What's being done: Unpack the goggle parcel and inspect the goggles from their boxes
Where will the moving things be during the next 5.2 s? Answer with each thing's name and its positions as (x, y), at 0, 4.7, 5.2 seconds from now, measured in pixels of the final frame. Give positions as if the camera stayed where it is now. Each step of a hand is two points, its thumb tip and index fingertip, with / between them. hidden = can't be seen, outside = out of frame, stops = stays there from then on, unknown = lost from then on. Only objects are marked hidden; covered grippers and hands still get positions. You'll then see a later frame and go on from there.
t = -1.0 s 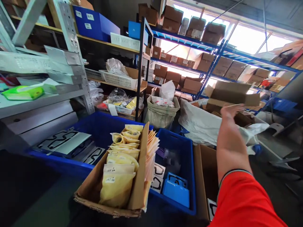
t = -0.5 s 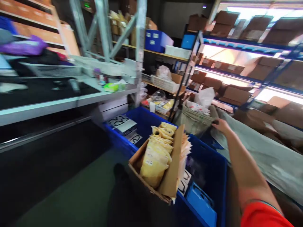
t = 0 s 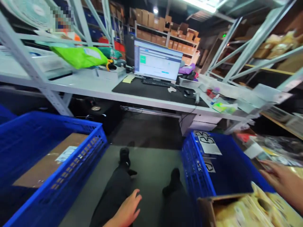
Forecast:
large taped cardboard parcel: (53, 161) (44, 137) (45, 101)
left hand: (134, 211)/(141, 201) (9, 159)/(11, 165) unknown
right hand: (262, 170)/(261, 165) (61, 116)/(62, 115) (55, 104)/(55, 94)

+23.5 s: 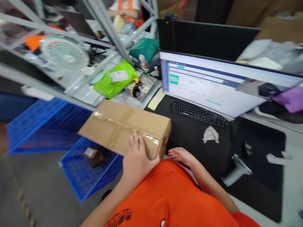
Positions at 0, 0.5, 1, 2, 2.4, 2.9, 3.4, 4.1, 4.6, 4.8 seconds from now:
large taped cardboard parcel: (127, 128) (126, 130) (128, 131) (132, 135) (130, 136) (130, 138) (126, 144) (118, 141) (121, 139) (120, 139)
black utility knife: (231, 131) (233, 128) (227, 139) (185, 129) (181, 147) (103, 153) (39, 129) (59, 139) (105, 142) (81, 136)
left hand: (155, 154)/(143, 136) (157, 155)/(159, 148) (156, 155)/(159, 148) (153, 157)/(156, 157) (154, 158)/(158, 159) (89, 134)/(83, 130) (81, 127)/(84, 126) (81, 125)/(82, 120) (99, 130)/(103, 123) (99, 130)/(103, 124)
right hand: (171, 148)/(169, 150) (229, 134)/(233, 132) (220, 141)/(221, 136) (186, 122)/(183, 116) (183, 133)/(178, 128) (151, 132)/(151, 129) (84, 115)/(94, 113) (110, 124)/(118, 125) (149, 133)/(149, 132) (132, 125)/(135, 124)

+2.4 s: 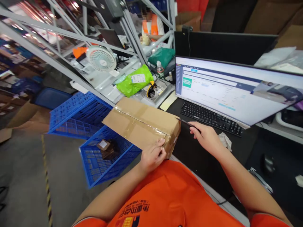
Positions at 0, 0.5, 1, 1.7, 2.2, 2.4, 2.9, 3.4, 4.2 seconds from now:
large taped cardboard parcel: (143, 125) (142, 129) (139, 134) (132, 130) (135, 129) (134, 129) (128, 129) (130, 123) (131, 122)
black utility knife: (188, 124) (126, 125) (82, 109) (94, 115) (126, 121) (111, 113) (75, 109) (100, 108) (92, 100)
left hand: (162, 149)/(165, 150) (111, 121)/(107, 117) (105, 115)/(107, 115) (106, 113)/(107, 110) (119, 119)/(122, 114) (118, 119)/(122, 115) (114, 122)/(119, 116) (120, 122)/(123, 112) (126, 126)/(127, 115)
right hand: (192, 128)/(187, 125) (162, 123)/(161, 122) (110, 105)/(116, 105) (129, 113)/(134, 115) (161, 122)/(160, 123) (147, 115)/(149, 116) (124, 114)/(130, 116) (142, 115)/(143, 118) (136, 116)/(141, 119)

